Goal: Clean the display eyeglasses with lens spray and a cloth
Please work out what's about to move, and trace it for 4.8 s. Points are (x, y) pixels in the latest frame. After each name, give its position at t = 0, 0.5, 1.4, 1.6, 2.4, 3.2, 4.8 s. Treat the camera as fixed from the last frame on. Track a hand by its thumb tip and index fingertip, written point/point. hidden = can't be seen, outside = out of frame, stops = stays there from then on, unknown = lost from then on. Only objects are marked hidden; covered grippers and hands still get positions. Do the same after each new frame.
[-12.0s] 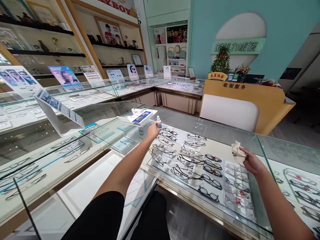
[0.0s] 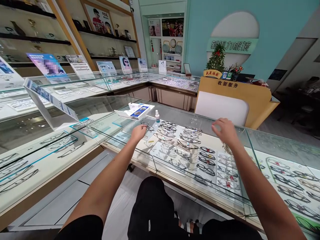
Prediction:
thin dark-framed eyeglasses: (146, 127) (161, 133) (192, 145) (196, 146) (221, 129) (221, 129) (236, 134)
left hand: (145, 128)/(147, 127) (166, 114)/(165, 114) (189, 143)/(188, 143) (198, 145)/(195, 144) (220, 132)/(217, 134) (219, 132)/(216, 134) unknown

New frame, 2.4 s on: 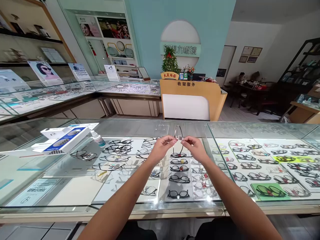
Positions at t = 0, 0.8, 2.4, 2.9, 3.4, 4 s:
small white spray bottle: (98, 139) (98, 139) hidden (130, 124) (162, 140) (164, 142)
thin dark-framed eyeglasses: (178, 136) (178, 136) (195, 137) (197, 136) (187, 139) (183, 142)
right hand: (181, 141)/(183, 145) (182, 144)/(179, 140) (185, 142)/(184, 144) (186, 141)/(185, 145) (181, 144)/(178, 150) (177, 147)/(174, 154)

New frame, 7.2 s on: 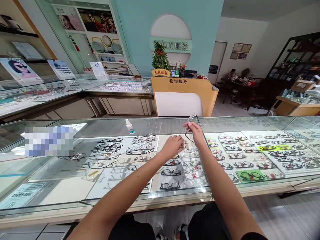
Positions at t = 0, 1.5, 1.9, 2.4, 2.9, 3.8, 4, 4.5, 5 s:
beige cleaning cloth: (184, 144) (165, 140) (166, 139) (165, 137) (166, 136) (165, 136) (166, 137) (168, 136) (168, 134)
thin dark-framed eyeglasses: (191, 125) (182, 128) (184, 128) (184, 128) (182, 128) (176, 137) (175, 135) stops
left hand: (182, 147)/(182, 146) (170, 129)/(168, 135) (167, 127)/(168, 132) (168, 129)/(169, 130) (166, 129)/(166, 132) (170, 133)/(167, 131) (169, 130)/(161, 129) (168, 130)/(171, 127) (169, 127)/(167, 133)
right hand: (189, 124)/(185, 126) (176, 131)/(174, 135) (180, 129)/(177, 132) (180, 129)/(177, 132) (180, 130)/(177, 134) (173, 139)/(172, 146) (173, 139)/(172, 145) (174, 137)/(173, 143) (171, 139)/(170, 145)

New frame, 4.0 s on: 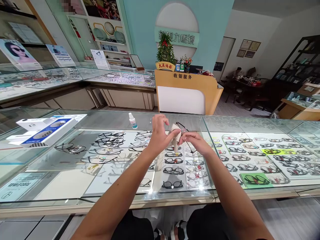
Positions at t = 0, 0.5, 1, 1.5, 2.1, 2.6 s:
beige cleaning cloth: (175, 135) (177, 134) (177, 133) (182, 129) (177, 131) (179, 132)
thin dark-framed eyeglasses: (185, 134) (185, 132) (184, 133) (183, 131) (177, 134) (176, 135)
left hand: (178, 128)/(169, 126) (177, 128)/(180, 124) (179, 124)/(175, 130) (180, 126)/(178, 131) (175, 128)/(174, 131) (177, 131)/(175, 138)
right hand: (182, 138)/(181, 145) (183, 136)/(182, 143) (180, 137)/(179, 144) (180, 137)/(178, 144) (178, 138)/(175, 144) (177, 138)/(174, 144)

